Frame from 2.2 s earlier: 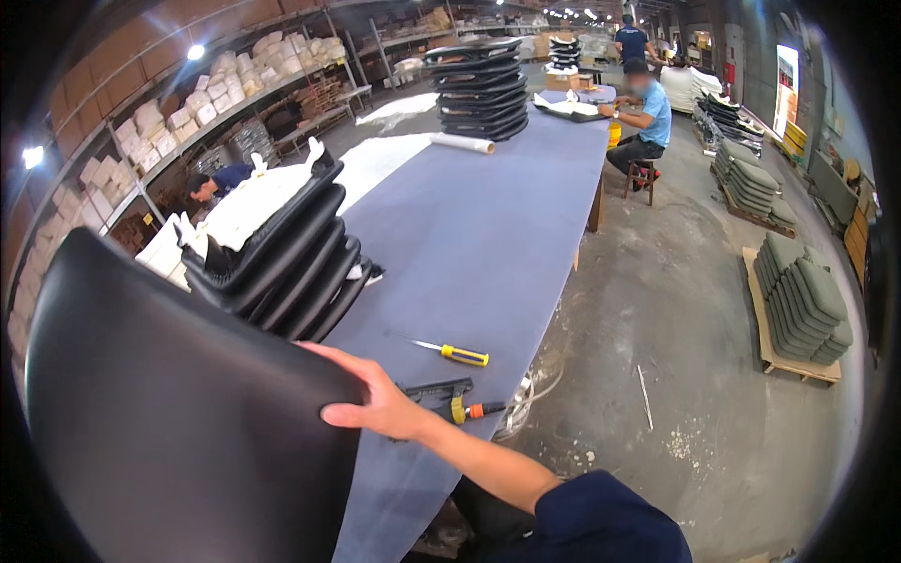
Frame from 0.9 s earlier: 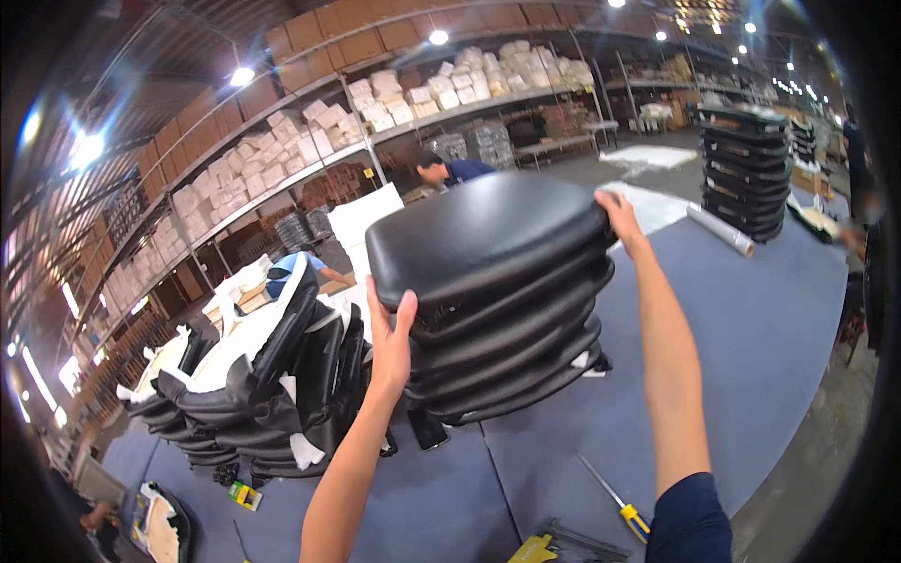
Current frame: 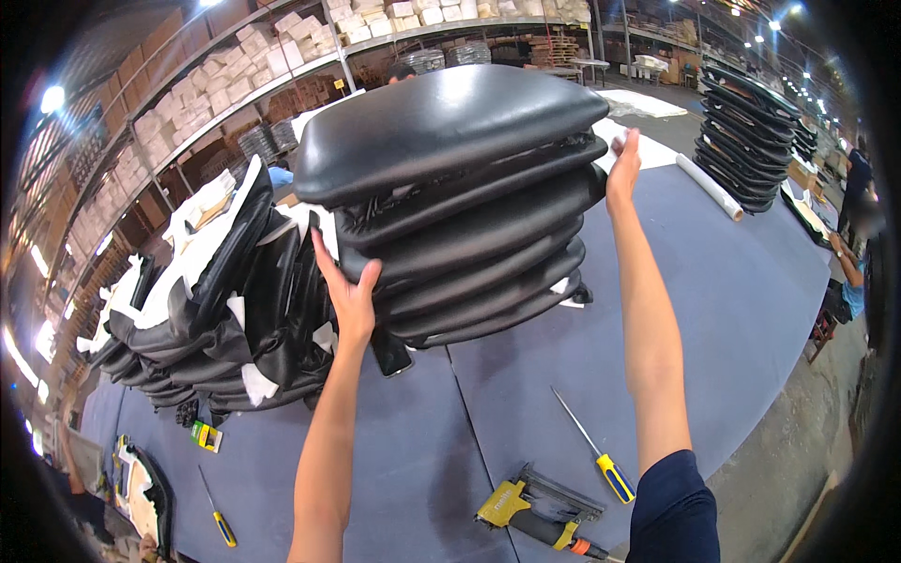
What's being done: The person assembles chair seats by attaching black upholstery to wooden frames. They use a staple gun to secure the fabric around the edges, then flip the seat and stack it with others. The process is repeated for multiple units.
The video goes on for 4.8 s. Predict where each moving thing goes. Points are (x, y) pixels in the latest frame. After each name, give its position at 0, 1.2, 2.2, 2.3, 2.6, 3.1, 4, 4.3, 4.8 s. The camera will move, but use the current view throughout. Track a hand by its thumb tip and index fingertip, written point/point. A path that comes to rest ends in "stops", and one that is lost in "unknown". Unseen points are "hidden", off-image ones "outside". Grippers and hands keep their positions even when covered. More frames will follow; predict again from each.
plywood seat with loose black cover and white foam: (204, 274) (204, 274) (204, 274) (204, 274) (204, 274) (204, 274) (206, 278) (211, 280) (327, 482)
left hand: (390, 260)/(320, 228) (366, 249)/(358, 255) (383, 399)/(316, 362) (388, 435)/(322, 397) (385, 557)/(355, 533) (339, 544)/(314, 523) (298, 518)/(278, 502) (301, 519)/(278, 501) (273, 562)/(277, 539)
right hand: (640, 136)/(625, 133) (600, 153)/(590, 178) (672, 458)/(655, 462) (677, 482)/(660, 485) (590, 546)/(577, 548) outside (167, 309)/(196, 321) (193, 320)/(203, 325) outside/(406, 527)

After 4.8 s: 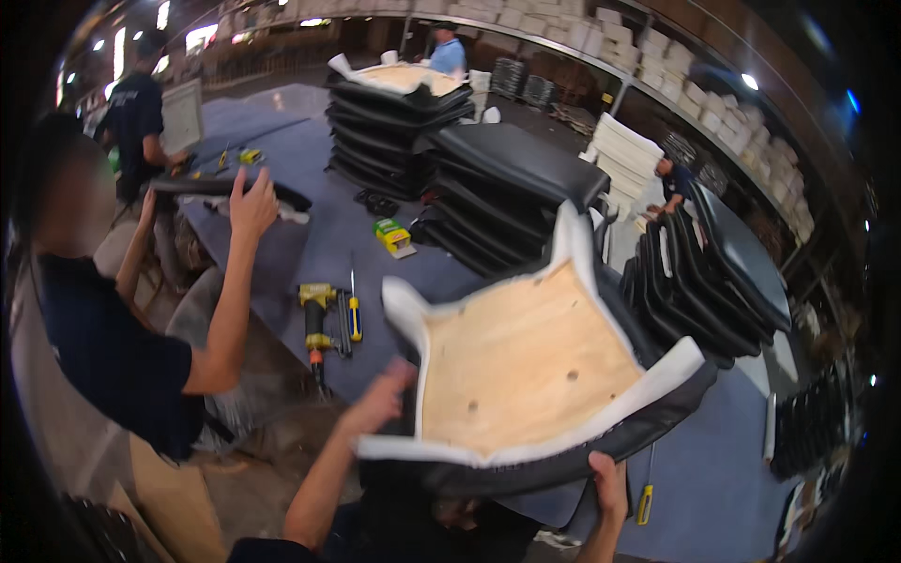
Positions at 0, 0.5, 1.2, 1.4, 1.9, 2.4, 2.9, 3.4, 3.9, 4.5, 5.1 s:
plywood seat with loose black cover and white foam: (528, 366) (546, 355) (516, 344) (508, 336) (512, 374) (475, 394) (460, 390) (455, 383) (458, 388) (461, 405) (462, 413)
left hand: (416, 387)/(419, 368) (500, 450)/(492, 404) (389, 226)/(402, 235) (394, 239)/(410, 242) (412, 431)/(412, 420) (365, 512)/(351, 508) outside outside/(329, 562) (316, 556)/(307, 551) (334, 518)/(304, 512) (336, 522)/(309, 521)
right hand: (593, 458)/(603, 430) (612, 459)/(636, 421) (579, 483)/(593, 447) (547, 477)/(585, 461) (641, 316)/(642, 302) (524, 342)/(526, 332) stops

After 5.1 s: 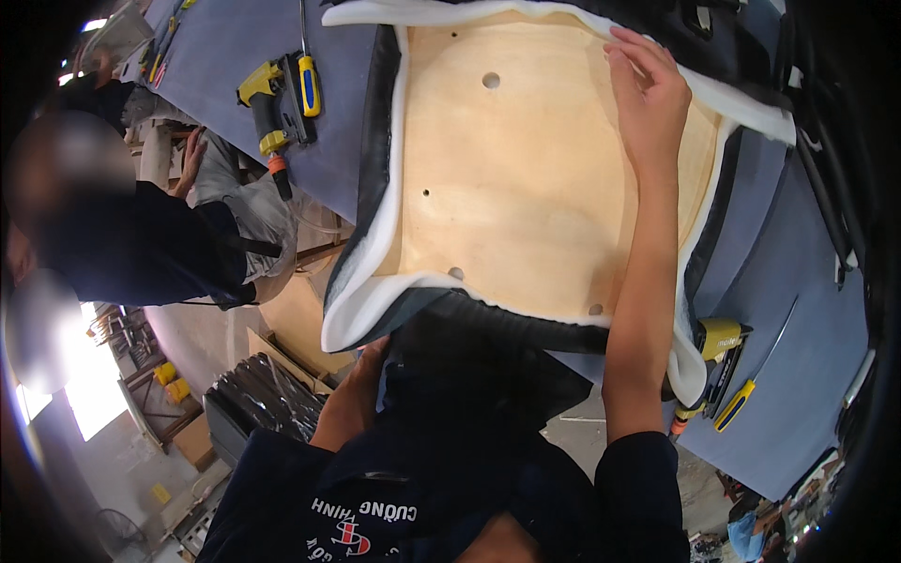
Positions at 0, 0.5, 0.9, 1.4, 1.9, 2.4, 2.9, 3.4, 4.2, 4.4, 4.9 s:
plywood seat with loose black cover and white foam: (528, 169) (526, 165) (531, 165) (538, 161) (546, 157) (563, 148) (575, 138) (570, 140) (568, 134) (570, 131) (570, 140)
left hand: (398, 316)/(380, 312) (391, 332)/(371, 312) (394, 374)/(384, 343) (384, 358)/(388, 343) (374, 333)/(373, 334) (396, 353)/(390, 344) (378, 333)/(381, 331) (380, 305)/(382, 302) (387, 294)/(392, 292) (391, 294)/(394, 292) (350, 241)/(353, 239)
right hand: (613, 52)/(610, 50) (623, 48)/(616, 47) (611, 61)/(607, 56) (620, 66)/(615, 59) (639, 61)/(636, 53) (650, 64)/(641, 55) (653, 71)/(645, 60) stops

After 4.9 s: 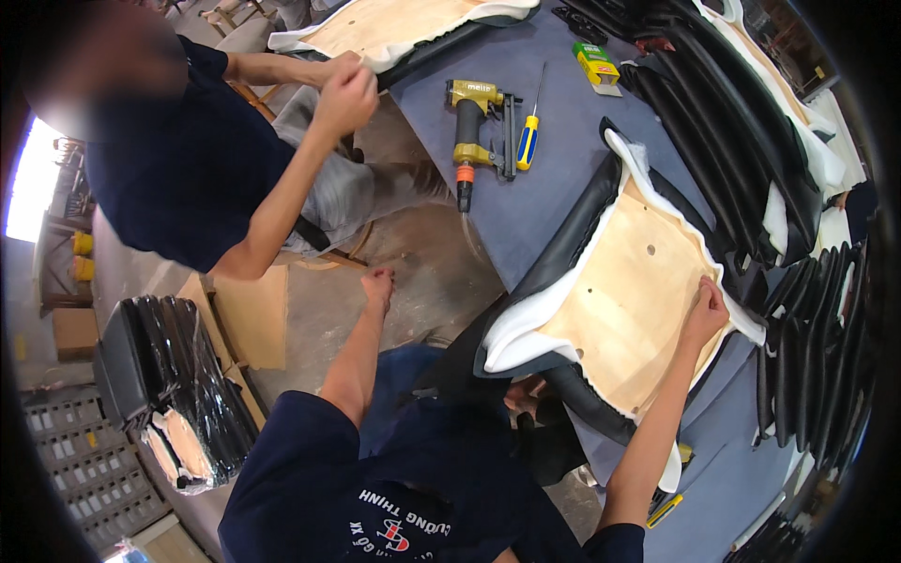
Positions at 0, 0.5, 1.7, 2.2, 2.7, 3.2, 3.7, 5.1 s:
plywood seat with loose black cover and white foam: (633, 298) (625, 301) (639, 309) (656, 310) (645, 297) (643, 299) (638, 304) (634, 289)
left hand: (390, 268)/(391, 267) (400, 333)/(399, 331) (504, 304)/(488, 279) (562, 391)/(588, 340) (570, 367)/(595, 348) (652, 441)/(647, 423) (625, 502)/(611, 466) (633, 447)/(639, 432)
right hand: (706, 285)/(703, 278) (705, 285)/(702, 279) (635, 442)/(634, 432) (623, 429)/(621, 421) (626, 425)/(623, 425) (629, 452)/(613, 438) (618, 444)/(613, 429) (631, 423)/(624, 421)

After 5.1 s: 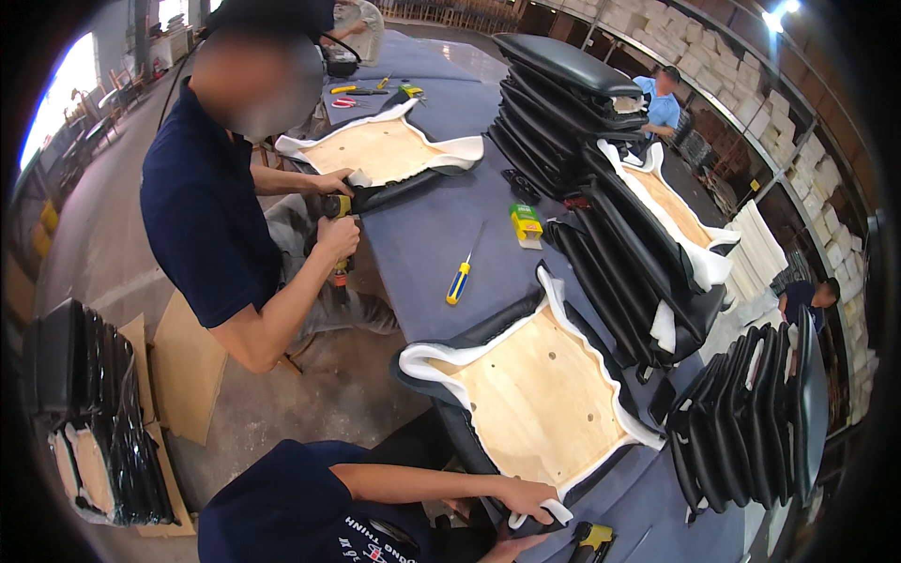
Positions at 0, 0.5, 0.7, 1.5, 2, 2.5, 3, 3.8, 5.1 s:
plywood seat with loose black cover and white foam: (538, 401) (534, 404) (532, 403) (530, 402) (545, 394) (543, 397) (558, 391) (551, 392) (545, 399)
yellow pneumatic staple gun: (591, 543) (591, 543) (591, 543) (591, 543) (591, 543) (591, 543) (591, 543) (591, 543) (522, 561)
left hand: (546, 526)/(552, 516) (543, 529)/(547, 515) (543, 528)/(548, 514) (484, 469)/(511, 430) (534, 476)/(544, 454) (520, 542)/(511, 523) (537, 510)/(541, 497) (540, 498)/(529, 490) (542, 508)/(538, 502)
right hand: (544, 512)/(538, 512) (545, 516)/(544, 514) (546, 510)/(546, 508) (542, 510)/(551, 501) (545, 512)/(558, 498) (542, 512)/(529, 489) (553, 504)/(551, 480) (566, 548)/(571, 548) (513, 556)/(521, 557)

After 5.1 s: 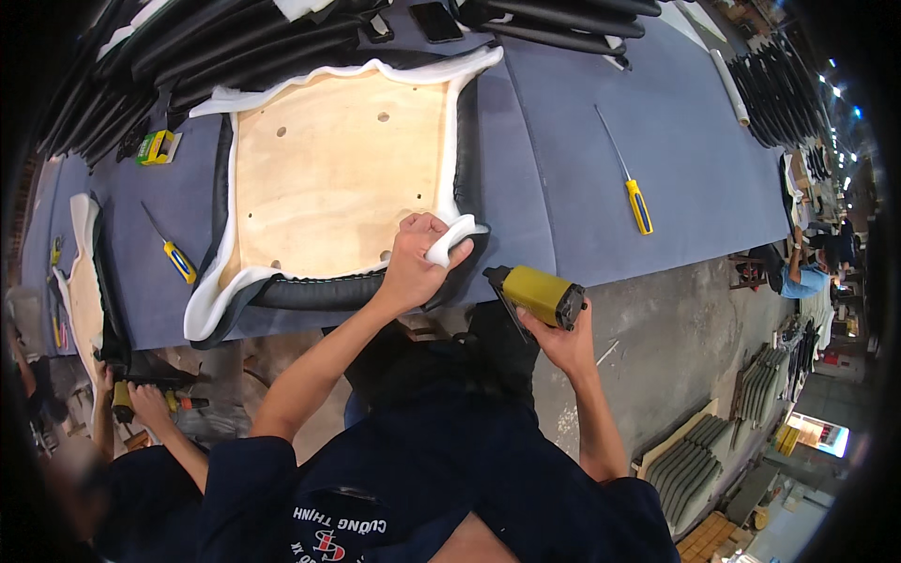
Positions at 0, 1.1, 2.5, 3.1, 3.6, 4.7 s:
yellow pneumatic staple gun: (535, 303) (605, 292) (599, 238) (602, 247) (597, 247) (556, 247)
left hand: (469, 249)/(458, 249) (460, 322)/(454, 303) (204, 154)/(186, 143) (190, 161)/(165, 166) (189, 160)/(170, 162) (178, 155)/(170, 162)
right hand: (520, 312)/(529, 297) (598, 283)/(586, 276) (622, 222)/(598, 218) (618, 227)/(591, 227) (615, 230)/(588, 231) (572, 220)/(544, 222)

